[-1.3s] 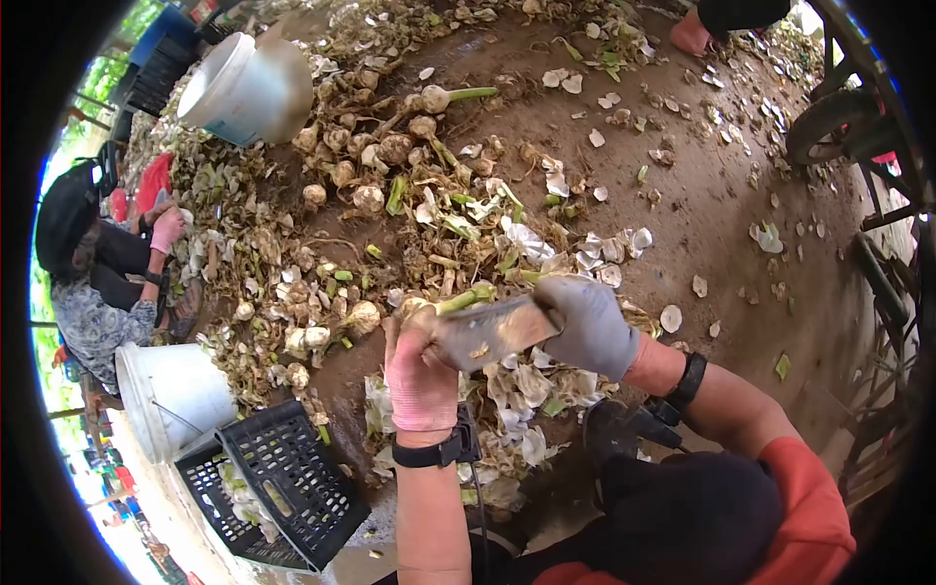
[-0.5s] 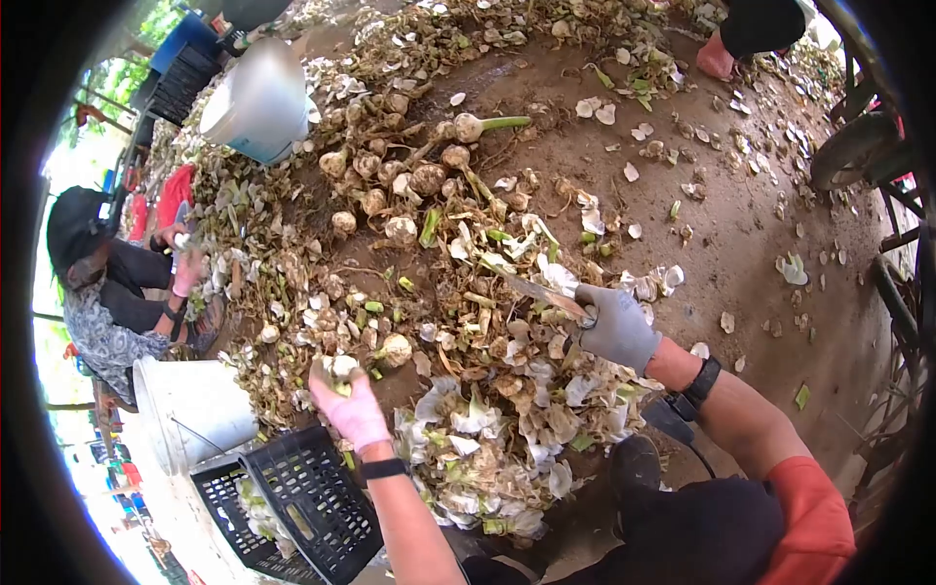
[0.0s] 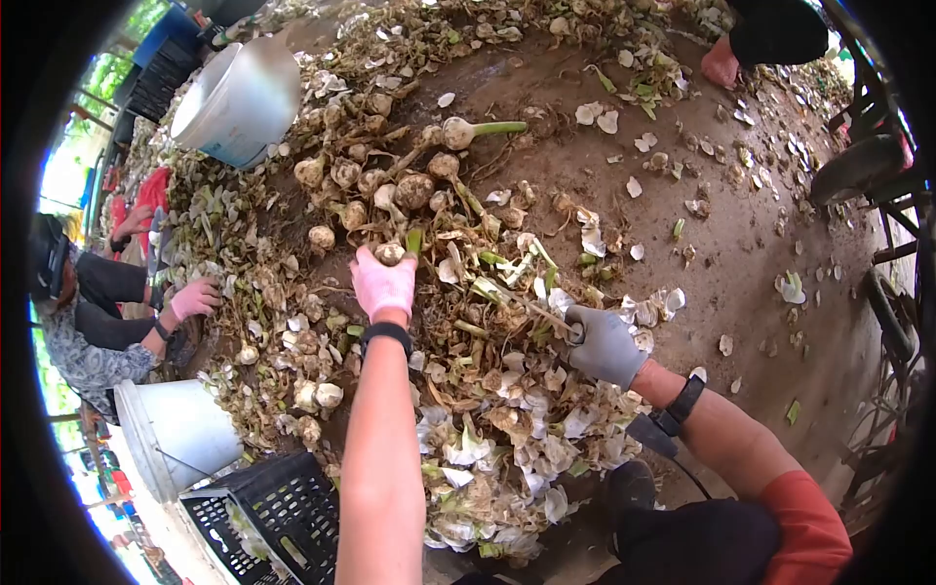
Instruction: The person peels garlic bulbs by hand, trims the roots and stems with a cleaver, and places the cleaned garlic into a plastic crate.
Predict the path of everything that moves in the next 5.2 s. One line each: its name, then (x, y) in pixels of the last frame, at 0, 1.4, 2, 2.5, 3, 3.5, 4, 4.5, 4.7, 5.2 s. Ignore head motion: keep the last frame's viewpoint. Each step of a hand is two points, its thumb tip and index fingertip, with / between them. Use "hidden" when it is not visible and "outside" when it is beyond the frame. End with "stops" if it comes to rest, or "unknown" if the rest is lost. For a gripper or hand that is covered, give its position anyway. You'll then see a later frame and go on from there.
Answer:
cleaver: (538, 312) (520, 459) (582, 309) (565, 315) (564, 313) (582, 310) (601, 352) (554, 389) (519, 463) (522, 476)
garlic bulb: (389, 254) (509, 419) (533, 435) (447, 456) (385, 464) (342, 468) stops
garlic bulb: hidden hidden hidden hidden (375, 182) (436, 382) (462, 445) (470, 400) (495, 398) (508, 410)
left hand: (411, 263)/(375, 249) (522, 438)/(508, 399) (568, 454)/(516, 416) (421, 335)/(391, 312) (417, 224)/(410, 188) (415, 403)/(436, 371) (466, 491)/(487, 437) (524, 444)/(466, 394) (523, 447)/(497, 410) (492, 429)/(519, 413)
right hand: (561, 343)/(569, 330) (581, 447)/(585, 420) (608, 345)/(609, 333) (594, 347)/(593, 328) (590, 341)/(590, 324) (583, 362)/(597, 350) (592, 378)/(607, 357) (592, 425)/(599, 401) (589, 450)/(586, 427) (566, 431)/(564, 412)

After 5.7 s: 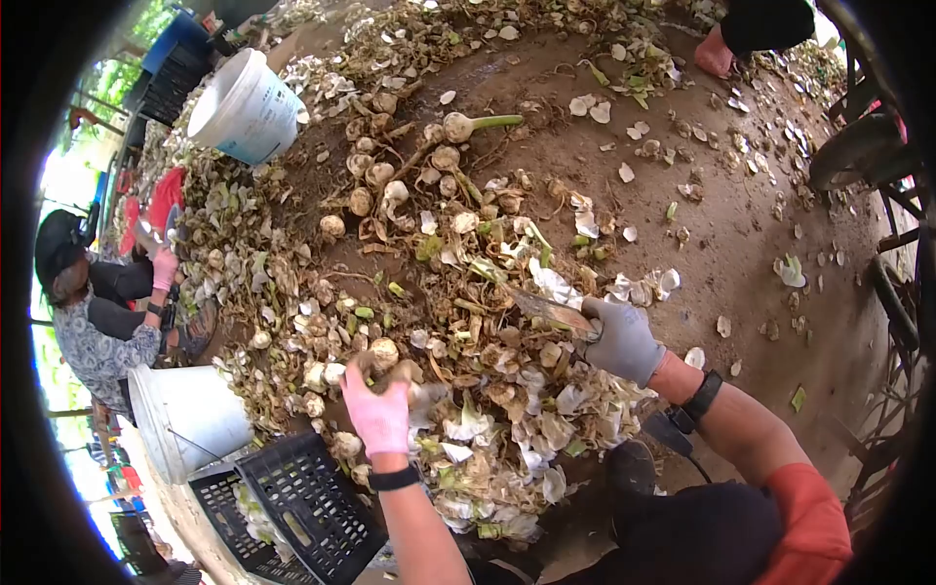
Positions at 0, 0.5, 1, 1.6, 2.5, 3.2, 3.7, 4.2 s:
cleaver: (553, 313) (542, 288) (556, 288) (609, 349) (491, 452) (538, 331) (528, 300) (486, 358)
garlic bulb: (441, 388) (397, 391) stops
garlic bulb: (332, 227) (334, 225) (411, 322) (469, 400) (489, 379) (363, 379) (352, 368) (352, 368)
garlic bulb: (360, 200) (360, 200) (360, 200) (360, 200) (360, 200) (360, 200) (387, 235) (440, 338)
left hand: (406, 362)/(371, 346) (350, 233)/(327, 213) (413, 313)/(410, 301) (510, 410)/(471, 382) (521, 412)/(492, 365) (386, 384)/(337, 378) (405, 246)/(374, 230) (471, 371)/(442, 331)
right hand: (580, 340)/(580, 317) (579, 327)/(574, 305) (578, 323)/(576, 304) (587, 363)/(596, 349) (563, 421)/(549, 394) (577, 350)/(573, 330) (569, 338)/(560, 312) (538, 371)/(546, 343)

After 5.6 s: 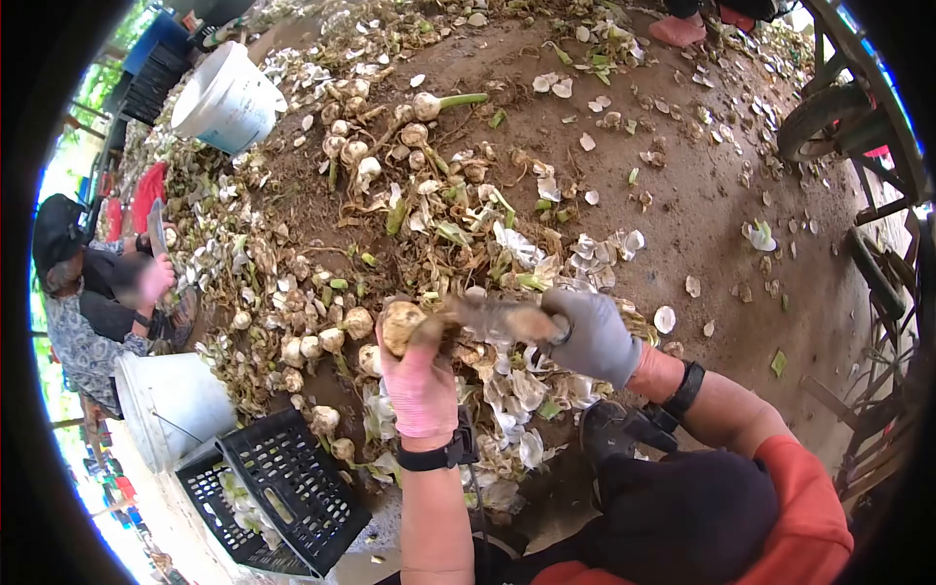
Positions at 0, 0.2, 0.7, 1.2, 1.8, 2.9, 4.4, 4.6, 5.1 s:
cleaver: (507, 319) (471, 356) (545, 269) (551, 271) stops
garlic bulb: (402, 325) (427, 331) (403, 346) (288, 367) (235, 469) (277, 461) (319, 475) (339, 480) (314, 483)
left hand: (431, 323)/(415, 295) (427, 333)/(438, 312) (415, 333)/(430, 324) (374, 351)/(337, 292) (315, 428)/(256, 408) (305, 445)/(319, 413) (359, 466)/(359, 432) (370, 478)/(360, 434) (353, 470)/(350, 446)
right hand: (542, 333)/(546, 317) (524, 342)/(527, 327) (582, 305)/(585, 283) (403, 311)/(397, 282) (254, 392)/(260, 376) (334, 414)/(327, 404) (373, 444)/(364, 440) (389, 425)/(386, 421) (362, 450)/(352, 442)

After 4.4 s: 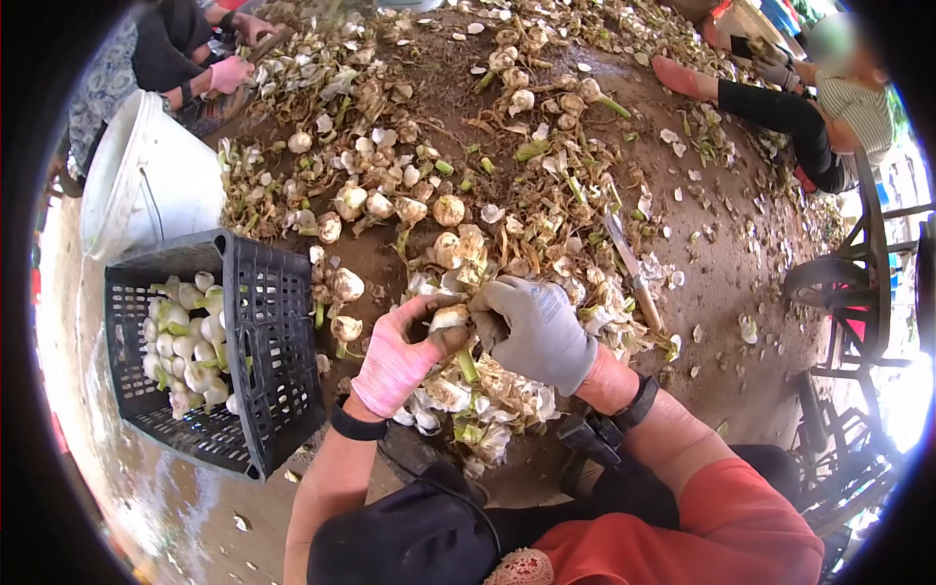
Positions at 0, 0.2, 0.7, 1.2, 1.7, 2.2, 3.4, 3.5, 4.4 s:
garlic bulb: (449, 249) (449, 249) (449, 249) (449, 249) (449, 250) (423, 301) (404, 307) (407, 302) (427, 316)
garlic bulb: (450, 320) (458, 339) (438, 327) (441, 339) hidden hidden hidden hidden hidden
left hand: (466, 336)/(457, 303) (474, 354)/(465, 305) (456, 338)/(444, 314) (452, 362)/(438, 303) (269, 328)/(295, 269) (450, 333)/(407, 276) (356, 293)/(399, 280) (364, 292)/(403, 277) (411, 325)/(424, 288)
right hand: (490, 318)/(483, 310) (498, 309)/(499, 304) (473, 321)/(463, 308) (488, 339)/(474, 337) (454, 257)/(441, 223) (438, 310)/(423, 287) (459, 307)/(441, 289) (459, 304)/(440, 286) (460, 309)/(457, 299)

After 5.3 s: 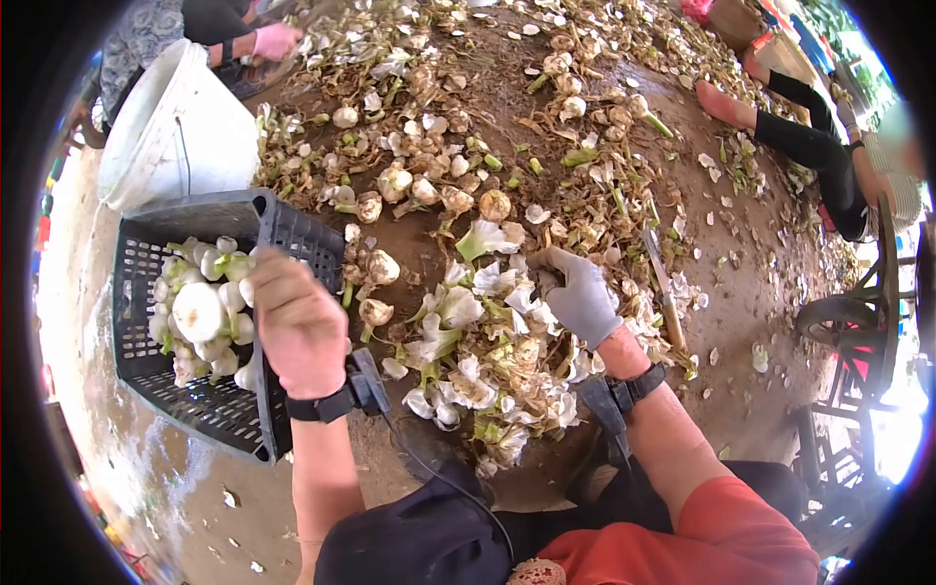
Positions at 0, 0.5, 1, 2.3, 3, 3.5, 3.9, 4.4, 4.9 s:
garlic bulb: (383, 266) (416, 251) (488, 293) (507, 324) (479, 312) (484, 327) (478, 328) (295, 300) hidden
garlic bulb: (494, 205) (494, 205) (494, 205) (494, 205) (494, 205) (494, 205) (494, 205) (494, 205) (466, 251)
left hand: (258, 269)/(249, 260) (438, 265)/(407, 225) (500, 318)/(481, 271) (518, 346)/(506, 294) (475, 320)/(474, 288) (471, 322)/(492, 304) (484, 345)/(476, 290) (264, 340)/(294, 235) (451, 298)/(426, 234)
right hand: (546, 274)/(533, 263) (477, 315)/(471, 312) (515, 260)/(497, 263) (547, 259)/(547, 259) (515, 306)/(508, 297) (517, 303)/(512, 299) (534, 281)/(523, 266) (539, 250)/(528, 236) (480, 239)/(471, 226)

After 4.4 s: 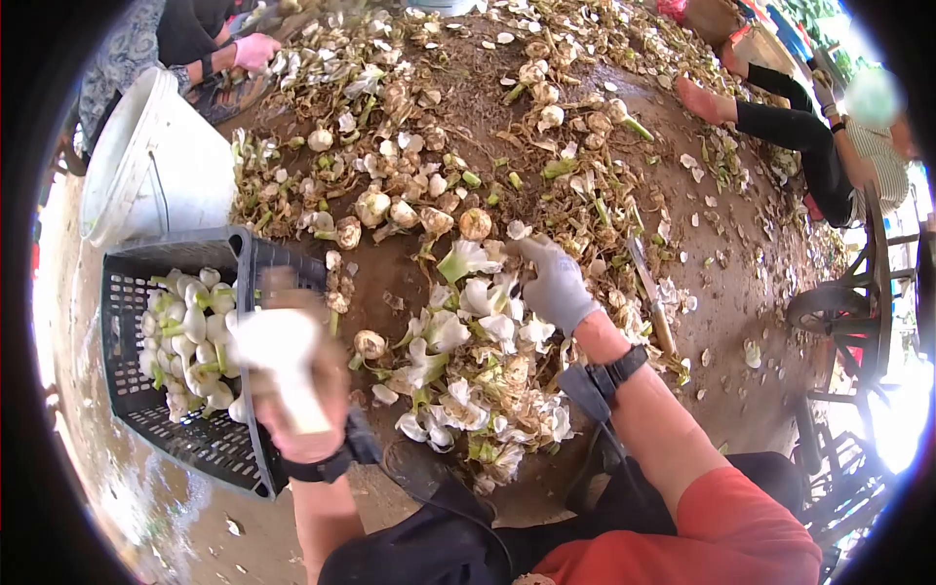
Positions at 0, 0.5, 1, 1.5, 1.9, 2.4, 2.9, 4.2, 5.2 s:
garlic bulb: (474, 224) (447, 275) (453, 315) (448, 320) (454, 319) (453, 320) (446, 325) (463, 330) (462, 348)
left hand: (251, 389)/(271, 276) (435, 326)/(405, 264) (464, 338)/(440, 293) (439, 326)/(441, 294) (468, 338)/(446, 296) (451, 335)/(441, 298) (421, 321)/(455, 312) (479, 363)/(454, 308) (452, 368)/(450, 301)
right hand: (522, 270)/(510, 255) (462, 263)/(451, 250) (465, 291)/(454, 287) (475, 305)/(465, 301) (464, 304)/(461, 297) (482, 307)/(469, 295) (489, 313)/(475, 302) (488, 322)/(480, 304) (531, 299)/(504, 290)

